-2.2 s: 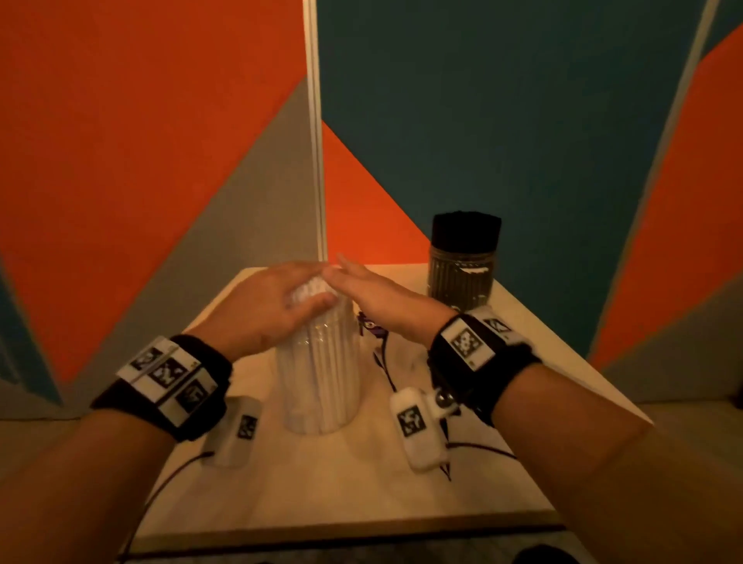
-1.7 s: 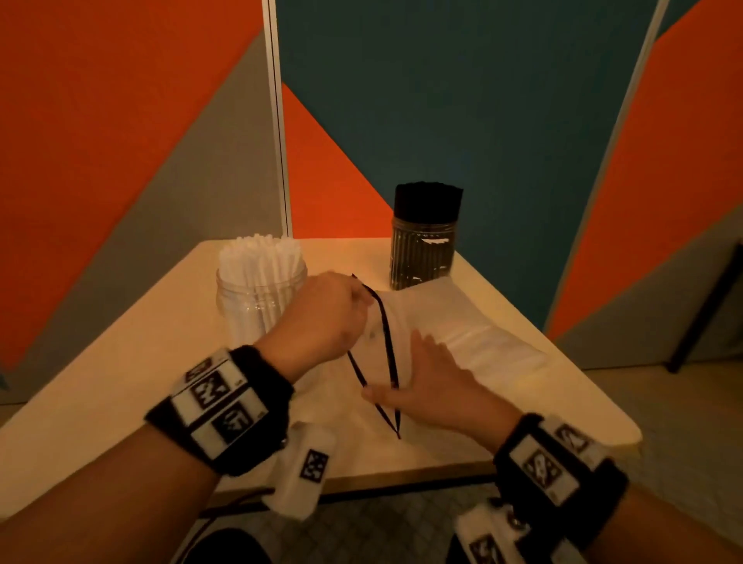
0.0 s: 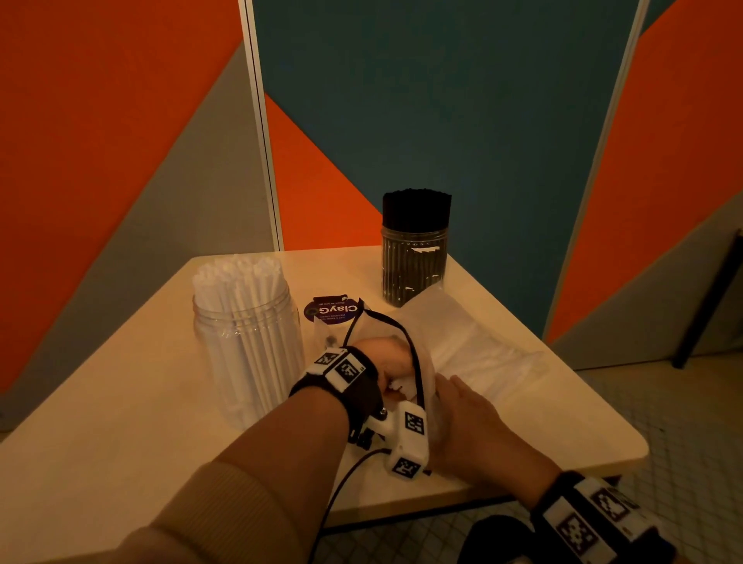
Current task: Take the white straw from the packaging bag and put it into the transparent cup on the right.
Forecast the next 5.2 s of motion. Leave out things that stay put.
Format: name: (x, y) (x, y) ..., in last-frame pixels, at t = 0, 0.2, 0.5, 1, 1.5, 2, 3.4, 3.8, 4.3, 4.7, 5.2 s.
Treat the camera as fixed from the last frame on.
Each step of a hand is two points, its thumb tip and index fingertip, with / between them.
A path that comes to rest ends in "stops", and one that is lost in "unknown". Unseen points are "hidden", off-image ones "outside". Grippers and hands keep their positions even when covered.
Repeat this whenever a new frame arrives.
translucent packaging bag with black rim: hidden (447, 354) (443, 354) (439, 358) (440, 357) (437, 358) (377, 292) stops
bunch of white straws: hidden hidden hidden (402, 359) (391, 365) (380, 371) (239, 333) (149, 230) (213, 226) (222, 253) (218, 258)

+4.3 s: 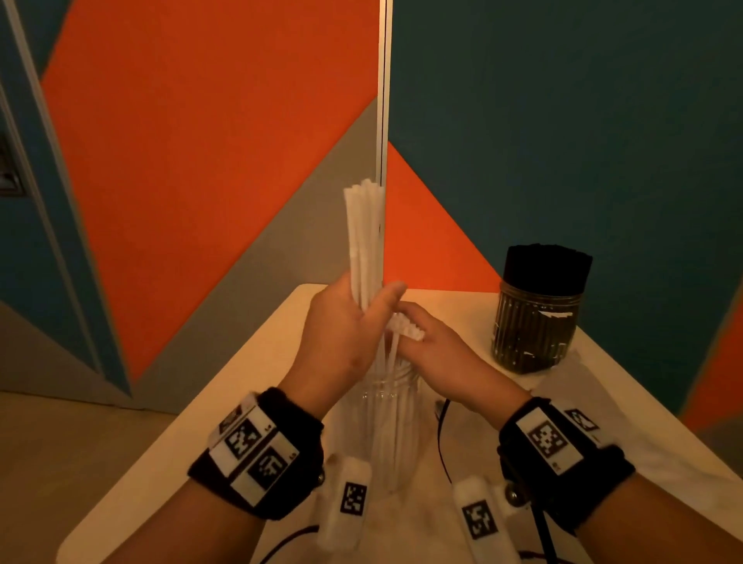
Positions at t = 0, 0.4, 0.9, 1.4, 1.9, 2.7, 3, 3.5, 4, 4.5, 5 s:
translucent packaging bag with black rim: (586, 401) (586, 401) (586, 401) (586, 401) (586, 401) (631, 473) (625, 466) (619, 461) (600, 451) (612, 457) (593, 411)
bunch of white straws: (368, 285) (369, 310) (375, 321) hidden hidden hidden hidden hidden hidden hidden hidden
left hand: (395, 283)/(386, 295) (387, 308)/(387, 308) (388, 248)/(338, 192) (397, 349)/(401, 329) (441, 373)/(452, 345) (552, 493)/(553, 500) (549, 489)/(547, 486) (538, 466)/(513, 442) (553, 486)/(543, 501) (473, 506)/(467, 505) (479, 516)/(473, 504)
right hand: (381, 328)/(379, 302) (383, 326)/(383, 297) (366, 381)/(389, 298) (376, 381)/(391, 303) (470, 433)/(507, 341) (550, 544)/(571, 492) outside/(609, 480) outside/(583, 505) outside/(571, 479) (538, 562)/(578, 494) (662, 378)/(603, 366)

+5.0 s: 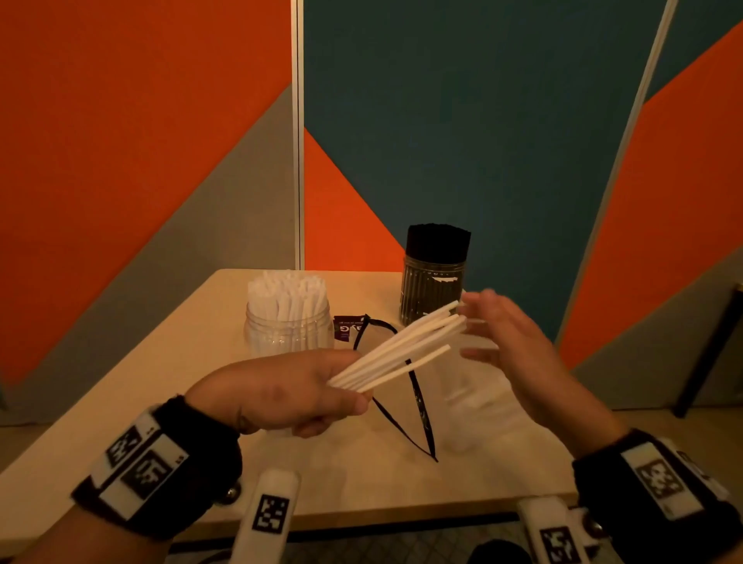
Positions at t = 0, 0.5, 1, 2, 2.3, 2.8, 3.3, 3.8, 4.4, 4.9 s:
bunch of white straws: (374, 363) (383, 355) (308, 293) (227, 275) (220, 224) (261, 245) (267, 272) (272, 267) hidden hidden
left hand: (365, 406)/(362, 400) (409, 381)/(395, 389) (347, 281)/(354, 297) (261, 261)/(268, 275) (255, 208)/(261, 226) (291, 240)/(290, 261) (286, 273)/(293, 255) (293, 188)/(255, 129) (302, 310)/(308, 286) (279, 293)/(281, 259)
right hand: (481, 294)/(456, 297) (364, 276)/(393, 310) (406, 314)/(350, 332) (272, 308)/(297, 246) (277, 282)/(274, 271) (285, 283)/(280, 278) (278, 322)/(281, 274) (272, 322)/(289, 274) (285, 322)/(283, 277) (287, 311)/(290, 271)

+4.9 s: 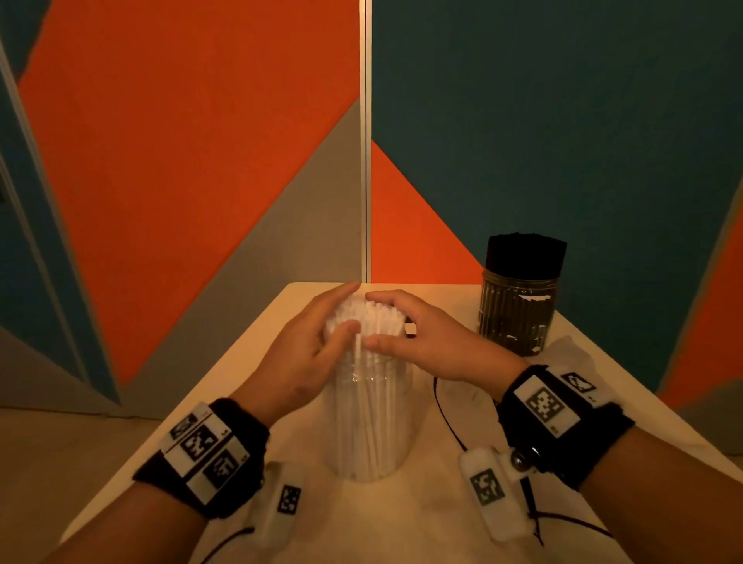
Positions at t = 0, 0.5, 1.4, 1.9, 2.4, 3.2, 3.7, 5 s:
translucent packaging bag with black rim: (563, 374) (563, 374) (579, 420) (581, 417) (579, 417) (559, 404) (553, 379) (553, 379)
bunch of white straws: hidden hidden hidden hidden hidden (421, 452) (448, 442) (332, 261)
left hand: (356, 322)/(358, 283) (385, 325)/(383, 290) (519, 436)/(518, 410) (501, 467)/(512, 410) (505, 454)/(503, 414) (415, 489)/(404, 497) (449, 491)/(428, 499) (366, 258)/(367, 274)
right hand: (364, 340)/(366, 295) (446, 374)/(463, 292) (527, 522)/(556, 494) (551, 517)/(542, 482) (546, 496)/(549, 490) (542, 455)/(560, 478) (536, 336)/(488, 350) (357, 329)/(348, 297)

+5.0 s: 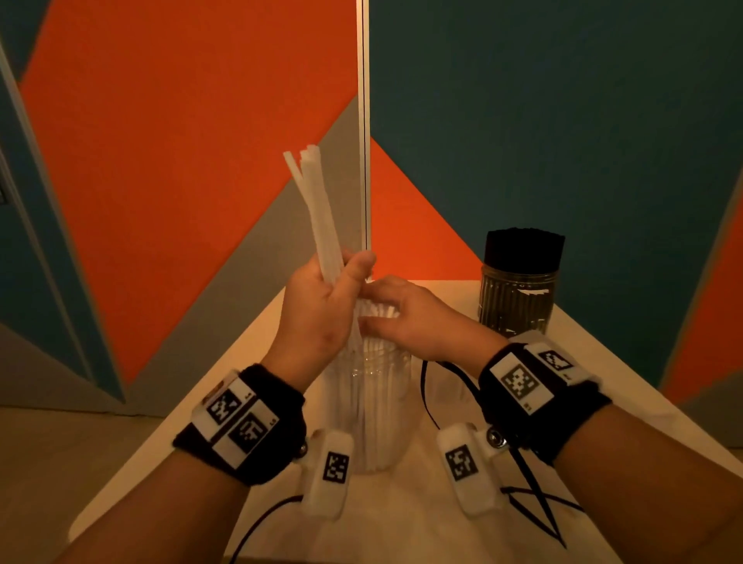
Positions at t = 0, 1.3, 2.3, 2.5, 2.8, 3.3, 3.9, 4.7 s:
bunch of white straws: (331, 256) (352, 289) (357, 296) (359, 296) (358, 293) (356, 292) (358, 288) hidden
left hand: (364, 252)/(365, 268) (343, 287)/(351, 262) (343, 301)/(363, 280) (349, 306)/(371, 276) (343, 309)/(340, 263) (337, 205)/(348, 186) (362, 169)/(369, 144) (397, 336)/(392, 294)
right hand: (356, 323)/(348, 292) (351, 340)/(352, 287) (343, 338)/(347, 292) (344, 337)/(349, 292) (342, 337)/(351, 290) (339, 341)/(353, 293) (339, 342)/(353, 295) (384, 373)/(401, 272)

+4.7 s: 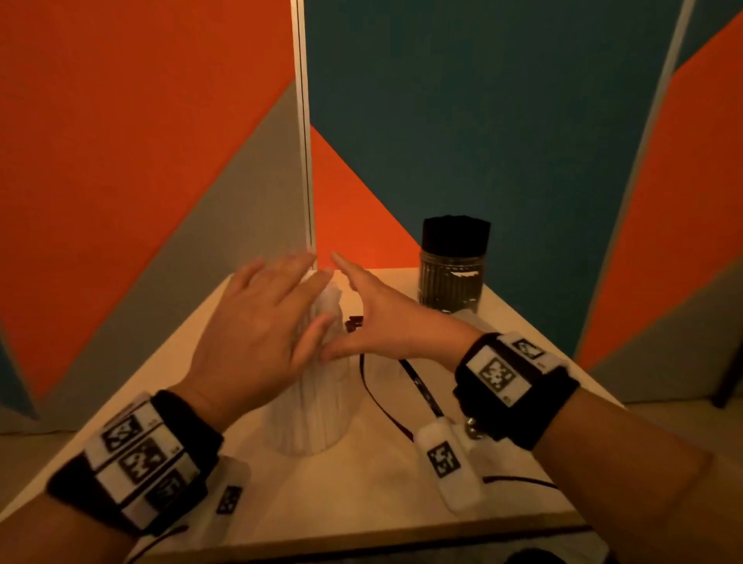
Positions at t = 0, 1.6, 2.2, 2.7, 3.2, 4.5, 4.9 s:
translucent packaging bag with black rim: (447, 390) (499, 367) (496, 365) (490, 374) (483, 365) (391, 359) (391, 359)
bunch of white straws: hidden hidden hidden hidden (413, 379) (286, 321) (232, 243)
right hand: (319, 353)/(335, 255) (497, 448)/(491, 419) (493, 448)/(494, 421) (497, 450)/(495, 428) (460, 382)/(470, 396) (340, 289)/(321, 250) (287, 313)/(280, 274)

